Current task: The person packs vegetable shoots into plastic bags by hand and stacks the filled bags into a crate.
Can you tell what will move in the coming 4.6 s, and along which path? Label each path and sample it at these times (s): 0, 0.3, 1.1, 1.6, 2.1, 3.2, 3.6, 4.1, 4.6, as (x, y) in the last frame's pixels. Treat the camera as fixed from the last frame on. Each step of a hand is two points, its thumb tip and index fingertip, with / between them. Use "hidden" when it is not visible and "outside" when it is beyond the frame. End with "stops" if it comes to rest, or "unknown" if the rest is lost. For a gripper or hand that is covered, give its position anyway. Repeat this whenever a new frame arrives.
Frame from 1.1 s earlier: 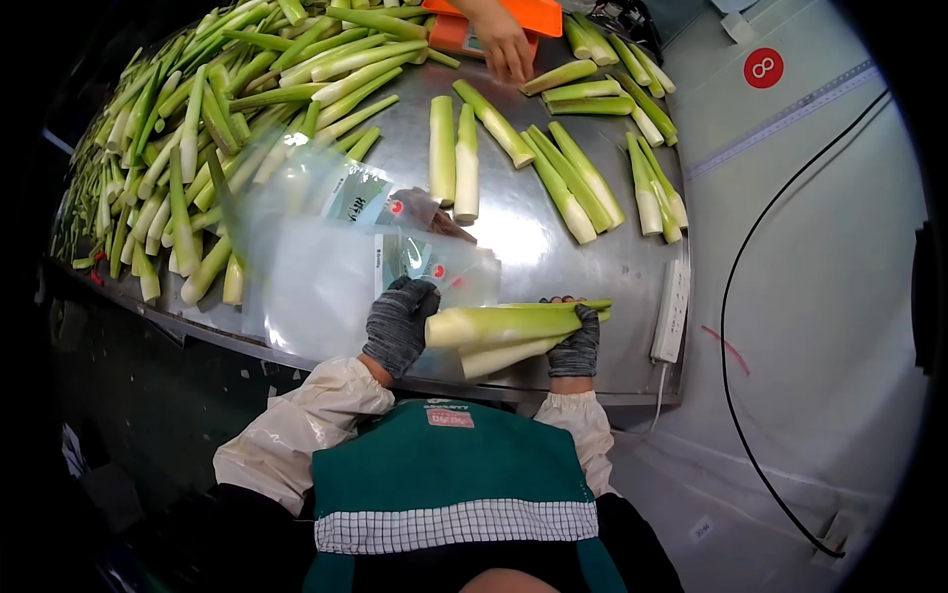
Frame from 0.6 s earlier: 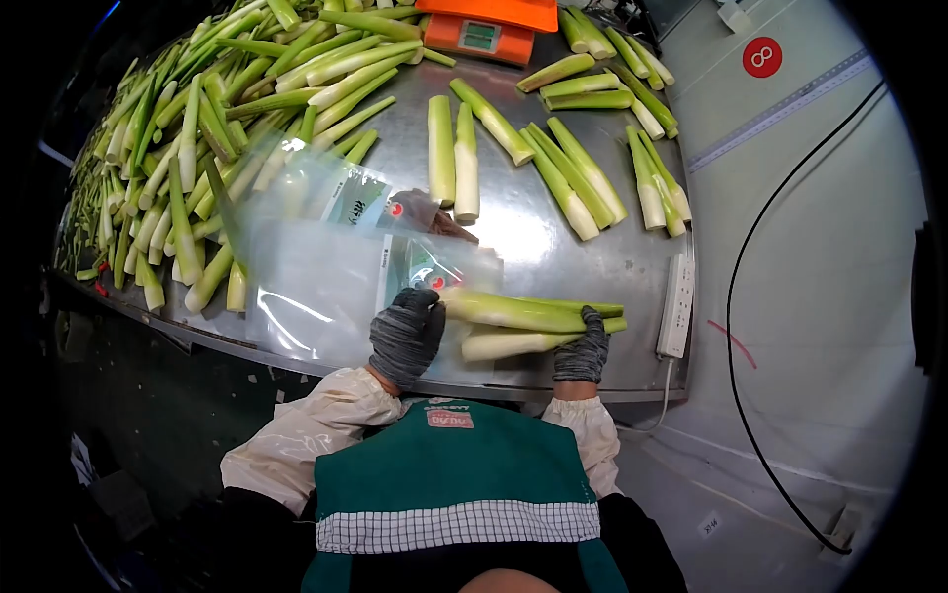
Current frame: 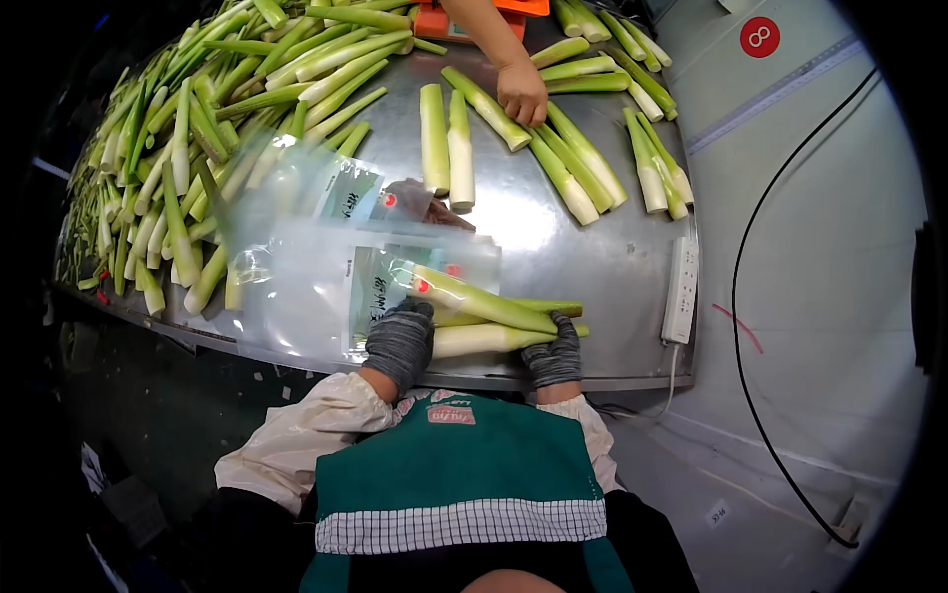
bunch of three green-white shoots: (493, 316) (486, 320) (479, 311) (466, 323) (452, 323) (450, 325) (450, 324) (452, 324) (426, 322)
left hand: (431, 330)/(421, 314) (438, 326)/(420, 299) (417, 330)/(413, 322) (429, 348)/(418, 332) (431, 331)/(419, 326) (418, 323)/(412, 324) (417, 324)/(412, 324) (422, 326)/(413, 321) (415, 380)/(385, 371)
right hand: (553, 310)/(549, 308) (557, 328)/(543, 321) (547, 353)/(530, 342) (523, 363)/(509, 348) (527, 344)/(523, 319) (436, 323)/(441, 310) (538, 333)/(542, 335) (565, 422)/(584, 374) (480, 361)/(466, 295)

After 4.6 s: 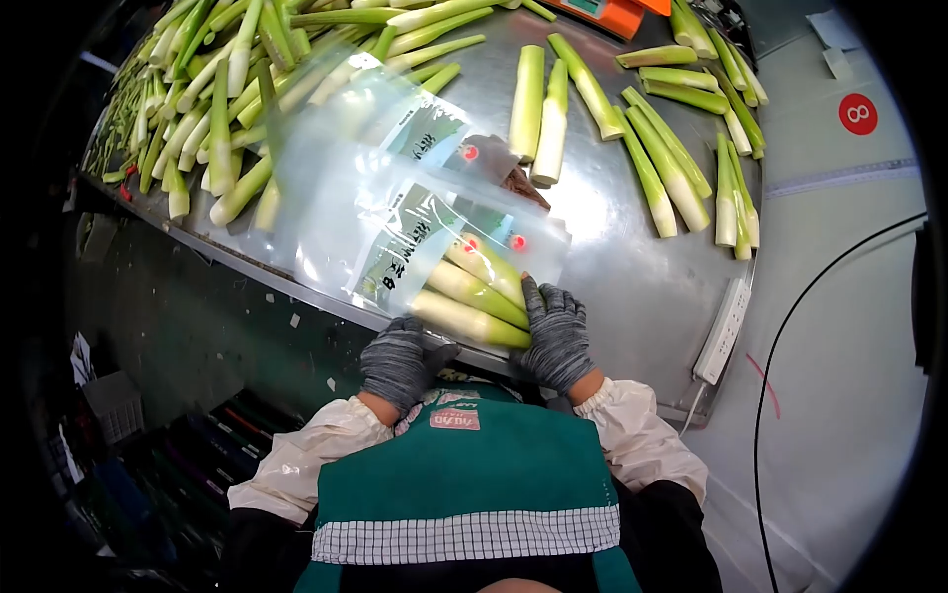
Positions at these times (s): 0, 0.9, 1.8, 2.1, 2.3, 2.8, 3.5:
bunch of three green-white shoots: (477, 294) (492, 285) (569, 355) (561, 347) (560, 331) (688, 276) (778, 297)
clear plastic bag with green label: (397, 245) (446, 184) (568, 269) (561, 262) (558, 249) (655, 283) (781, 287)
left hand: (450, 352)/(419, 335) (472, 322)/(467, 321) (520, 365)/(521, 358) (523, 339)/(514, 350) (535, 347)/(527, 350) (612, 221)/(587, 255) (775, 140)/(771, 159)
right hand: (522, 349)/(528, 276) (494, 355)/(517, 298) (607, 392)/(604, 353) (576, 365)/(603, 328) (554, 351)/(588, 319) (721, 310)/(715, 313) (839, 298)/(831, 294)

